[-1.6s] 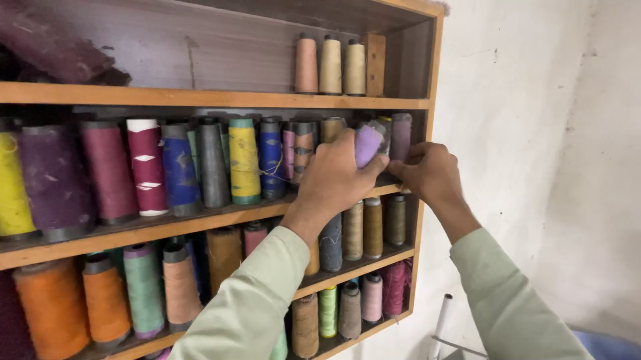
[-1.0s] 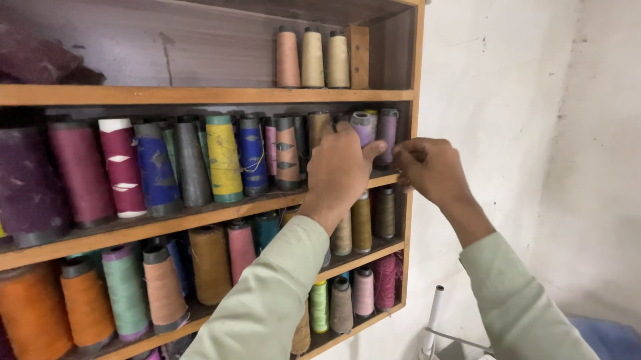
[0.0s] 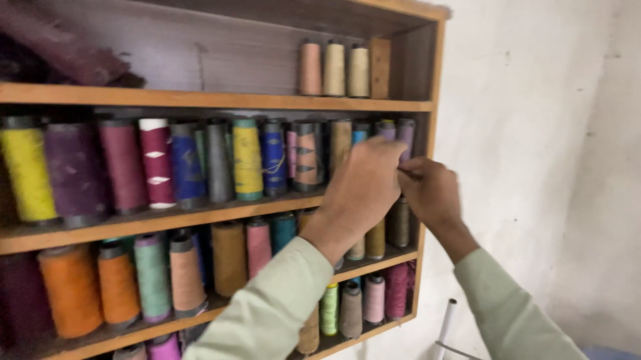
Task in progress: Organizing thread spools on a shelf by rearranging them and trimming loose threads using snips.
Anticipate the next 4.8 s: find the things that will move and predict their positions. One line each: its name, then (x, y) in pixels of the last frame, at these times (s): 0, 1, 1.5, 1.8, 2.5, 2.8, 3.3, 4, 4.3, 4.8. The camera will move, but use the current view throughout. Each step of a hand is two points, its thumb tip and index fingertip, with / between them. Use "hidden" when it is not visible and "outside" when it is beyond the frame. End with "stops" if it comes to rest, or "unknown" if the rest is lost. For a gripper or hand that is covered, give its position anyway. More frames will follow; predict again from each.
peach thread spool: (309, 68) (332, 57) (370, 61) (385, 127) (337, 149) stops
beige thread spool: (334, 69) (351, 63) (384, 69) (398, 139) (375, 155) stops
beige thread spool: (359, 71) (391, 67) (414, 64) (422, 124) (393, 157) (413, 158) (414, 155) (405, 155) (405, 154) (396, 154)
left hand: (389, 162)/(399, 166) (339, 99)/(341, 74) (379, 86)/(371, 82) (389, 162)/(374, 145) (335, 166)/(317, 170) (353, 180)/(312, 178) (352, 178)/(323, 185) (344, 180)/(323, 167) (335, 181)/(325, 169) (321, 191)/(319, 176)
right hand: (395, 173)/(402, 164) (331, 82)/(331, 65) (378, 85)/(377, 68) (393, 163)/(398, 149) (369, 175)/(390, 172) (399, 159)/(425, 188) (394, 162)/(412, 167) (399, 178)/(413, 165) (397, 178)/(414, 164) (411, 175)/(421, 174)

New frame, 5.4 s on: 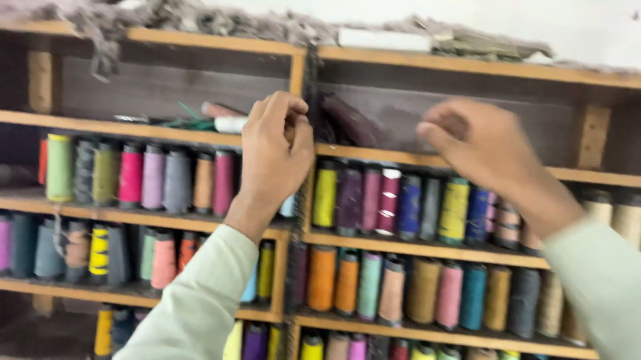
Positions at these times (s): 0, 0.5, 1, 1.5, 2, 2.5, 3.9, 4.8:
slim dark maroon thread spool: hidden hidden (436, 122) (633, 124) (510, 208) (505, 213) (507, 219) (507, 219)
thick dark maroon thread spool: (353, 122) (348, 112) (458, 114) outside (537, 223) (531, 235) (607, 229) outside
left hand: (295, 122)/(302, 115) (276, 137)/(279, 134) (291, 144)/(290, 140) (307, 146)/(291, 132) (309, 145)/(297, 125) (447, 270)/(447, 266) (507, 252)/(510, 248) outside
right hand: (424, 128)/(428, 125) (335, 144)/(351, 130) (432, 142)/(453, 133) (614, 146)/(636, 132) (506, 234)/(530, 220) (499, 241)/(517, 237) (574, 230)/(608, 216) outside

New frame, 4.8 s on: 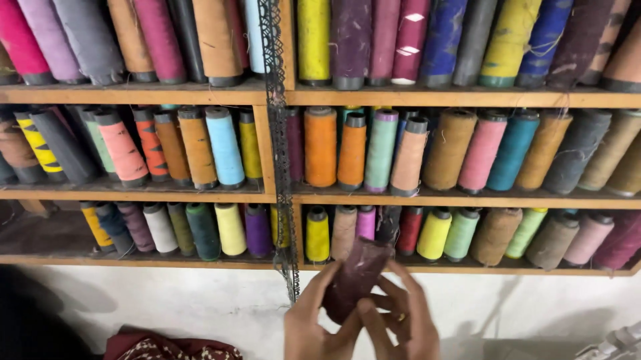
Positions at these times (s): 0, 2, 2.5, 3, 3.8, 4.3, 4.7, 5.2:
thick dark maroon thread spool: (356, 279) (399, 303) (431, 256) (491, 168) outside outside outside hidden
left hand: (366, 299)/(346, 261) (387, 314)/(384, 301) unknown

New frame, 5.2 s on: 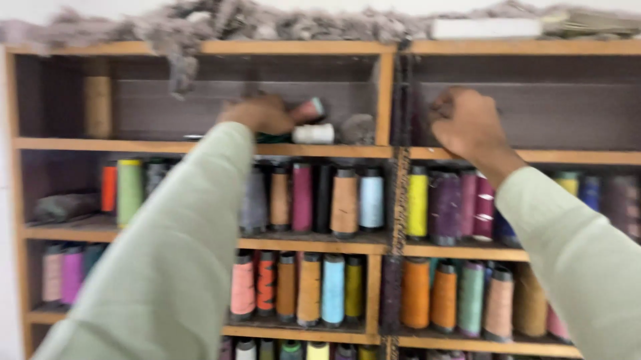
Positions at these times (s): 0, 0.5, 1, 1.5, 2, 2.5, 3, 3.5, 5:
pink thread spool with pale blue core: (303, 111) (294, 83) (451, 56) (504, 108) (450, 103) (430, 107) (464, 119) hidden hidden
left hand: (322, 106)/(274, 106) (278, 103)/(271, 99) (429, 78)/(419, 60) (472, 119)/(474, 86) (418, 122)/(442, 105) (422, 126)/(441, 124) (449, 127)/(458, 136) (523, 287)/(524, 281) outside
right hand: (437, 118)/(432, 111) (439, 102)/(438, 102) (483, 88)/(485, 34) (506, 133)/(498, 93) (440, 127)/(446, 127) (431, 122)/(450, 119) (527, 112)/(530, 109) (591, 273)/(586, 258) outside/(428, 354)

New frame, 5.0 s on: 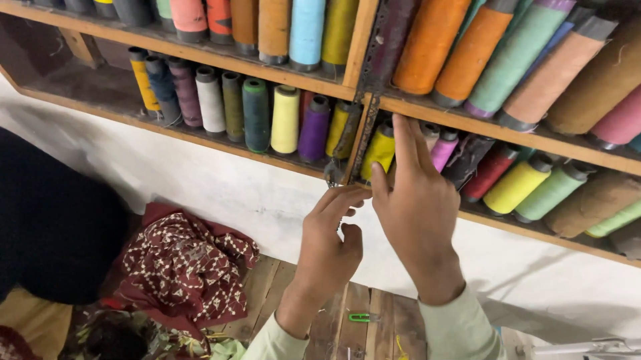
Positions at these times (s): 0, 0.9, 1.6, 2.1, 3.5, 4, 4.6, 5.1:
yellow thread spool: (379, 153) (350, 231) (355, 213) (358, 231) (382, 158) stops
light brown thread spool: (429, 137) (402, 164) (406, 228) (378, 252) (412, 165) stops
left hand: (341, 232)/(371, 193) (350, 231)/(360, 213) (373, 217)/(367, 192) (380, 252)/(368, 220) (376, 183)/(374, 183) (385, 185)/(360, 195) (261, 218)/(250, 231) (262, 149)/(250, 135)
right hand: (378, 164)/(399, 118) (404, 154)/(426, 129) (415, 231)/(439, 189) (394, 243)/(393, 228) (397, 196)/(419, 189) (397, 188)/(416, 186) (260, 264)/(259, 268) (289, 154)/(292, 150)

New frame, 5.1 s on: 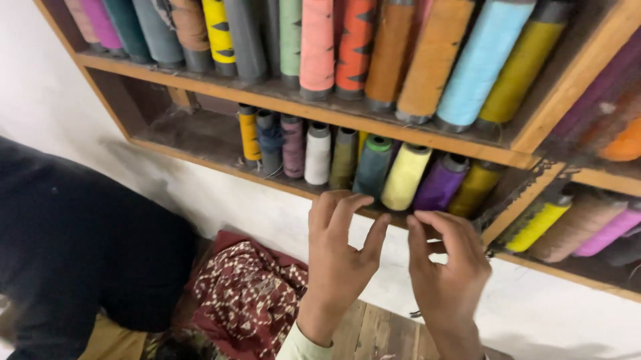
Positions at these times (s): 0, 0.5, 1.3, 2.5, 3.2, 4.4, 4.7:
left hand: (386, 216)/(372, 199) (373, 216)/(374, 219) (236, 63)/(229, 69) outside outside (510, 149)/(588, 94) (573, 269)/(568, 270)
right hand: (414, 219)/(418, 214) (415, 216)/(417, 216) (308, 88)/(321, 105) outside outside (498, 222)/(516, 165) outside/(573, 186)

